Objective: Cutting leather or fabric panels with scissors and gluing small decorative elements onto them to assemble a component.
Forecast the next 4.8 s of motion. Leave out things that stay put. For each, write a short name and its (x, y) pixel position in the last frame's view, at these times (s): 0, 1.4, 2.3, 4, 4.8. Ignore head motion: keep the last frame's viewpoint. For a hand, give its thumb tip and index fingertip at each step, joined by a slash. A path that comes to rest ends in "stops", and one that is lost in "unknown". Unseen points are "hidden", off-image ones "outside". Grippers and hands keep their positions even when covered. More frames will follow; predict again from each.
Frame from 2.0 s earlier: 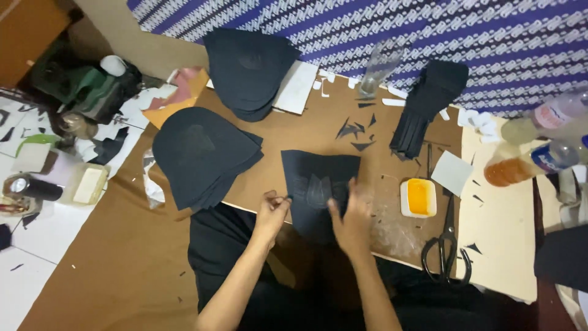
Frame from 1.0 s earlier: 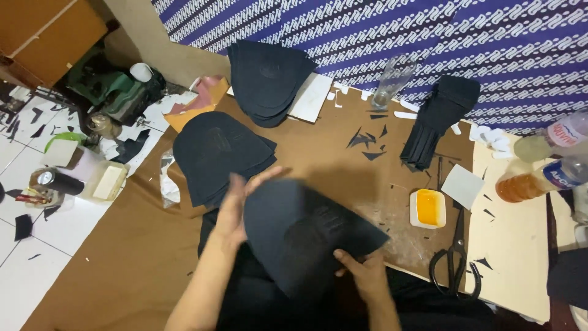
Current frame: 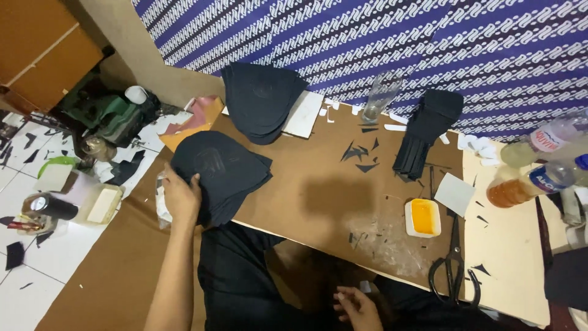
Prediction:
black rounded fabric panel: (213, 168) (228, 173) stops
black scissors: (455, 262) (455, 262) (455, 262) (464, 227) (450, 214)
left hand: (195, 175)/(166, 162) (257, 82)/(233, 74) (253, 90)/(225, 78) outside (414, 238)/(416, 198)
right hand: (340, 294)/(337, 290) (371, 291)/(369, 300) (368, 294)/(366, 299) (463, 249)/(478, 241) (448, 226)/(451, 219)

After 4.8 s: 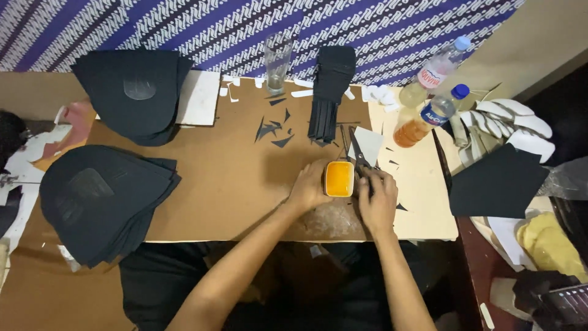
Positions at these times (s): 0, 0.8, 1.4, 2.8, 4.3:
black rounded fabric panel: (134, 89) (134, 89) (134, 89) (234, 187) (267, 276)
left hand: (338, 200)/(331, 160) (334, 199)/(330, 157) (322, 198)/(313, 160) (194, 190)/(221, 177) (215, 303)/(256, 281)
right hand: (363, 180)/(364, 172) (340, 192)/(338, 184) (348, 203)/(347, 190) (349, 210)/(353, 209) (311, 282)/(317, 260)

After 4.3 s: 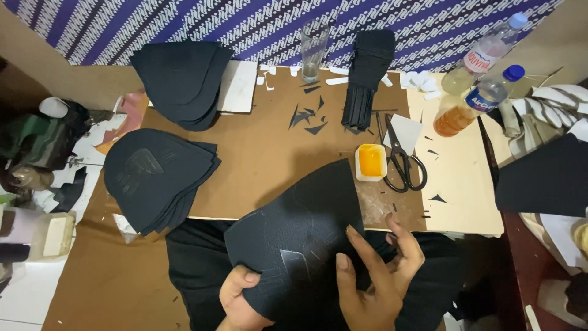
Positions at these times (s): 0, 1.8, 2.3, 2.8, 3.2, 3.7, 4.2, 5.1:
black rounded fabric panel: (299, 253) hidden (301, 254) (300, 251) (302, 251) (302, 248) (307, 242) (297, 210)
right hand: (344, 253)/(351, 232) (343, 250)/(348, 227) (334, 262)/(337, 234) (329, 273)/(331, 242) (345, 277)/(340, 248) (494, 264)/(486, 279) (365, 248)/(417, 236) (351, 247)/(401, 236)

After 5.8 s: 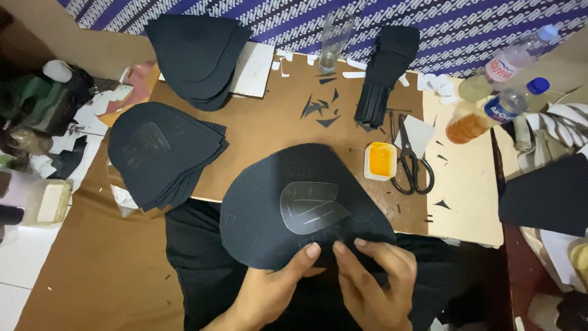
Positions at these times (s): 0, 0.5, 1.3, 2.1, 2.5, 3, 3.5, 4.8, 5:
black rounded fabric panel: (305, 208) (313, 207) (313, 212) (311, 216) (310, 216) (312, 219) (312, 218) (279, 181) (284, 183)
left hand: (313, 245)/(311, 221) (307, 244)/(311, 215) (307, 244)/(309, 216) (309, 245)/(309, 215) (308, 248)/(311, 219) (308, 246)/(313, 220) (306, 244)/(315, 219) (281, 211)/(279, 186) (288, 215)/(288, 189)
right hand: (341, 258)/(342, 246) (343, 257)/(338, 241) (346, 259)/(344, 245) (341, 262)/(342, 254) (347, 262)/(335, 247) (348, 267)/(335, 255) (342, 276)/(336, 264) (388, 173)/(387, 168) (388, 181)/(390, 177)

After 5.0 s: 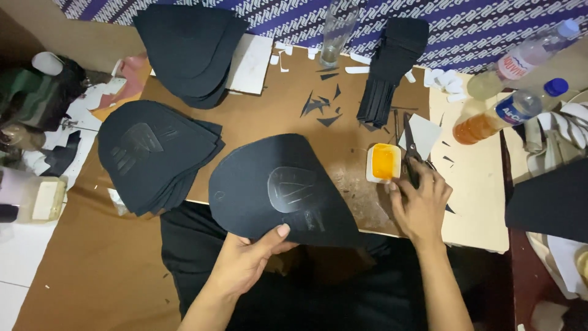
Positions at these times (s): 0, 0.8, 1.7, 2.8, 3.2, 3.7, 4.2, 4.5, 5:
black rounded fabric panel: (280, 193) (306, 208) (302, 217) (303, 221) (304, 223) (304, 227) (304, 224) (301, 209) (285, 194)
left hand: (284, 228)/(285, 199) (310, 255)/(309, 227) (313, 263)/(314, 227) (315, 264)/(318, 231) (314, 267)/(319, 233) (316, 272)/(319, 236) (314, 269)/(315, 237) (298, 246)/(307, 223) (275, 211)/(290, 202)
right hand: (392, 187)/(394, 181) (353, 267)/(340, 256) (352, 276)/(329, 262) (347, 294)/(330, 263) (352, 304)/(332, 276) (355, 310)/(335, 278) (357, 324)/(335, 292) (450, 276)/(440, 241) (384, 175)/(386, 167)

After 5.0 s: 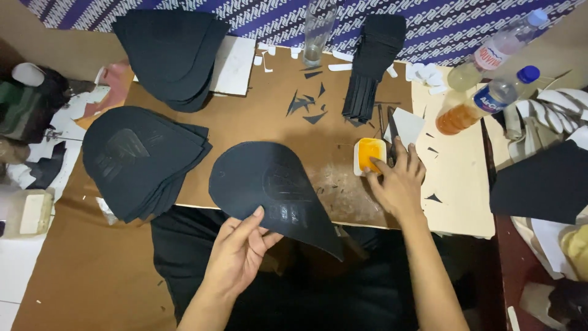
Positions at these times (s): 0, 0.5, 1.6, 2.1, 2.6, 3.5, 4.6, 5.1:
black rounded fabric panel: (271, 191) (270, 193) (285, 207) (287, 209) (286, 209) (282, 212) (285, 212) (300, 221)
left hand: (261, 208)/(276, 198) (273, 222)/(283, 202) (292, 246)/(307, 225) (295, 248)/(310, 231) (297, 249)/(310, 229) (296, 247)/(309, 236) (293, 244)/(303, 227) (311, 270)/(295, 243)
right hand: (369, 168)/(372, 160) (376, 176)/(378, 173) (334, 268)/(316, 245) (334, 281)/(319, 254) (322, 285)/(315, 258) (326, 294)/(315, 258) (432, 314)/(471, 270) (374, 238)/(466, 225)

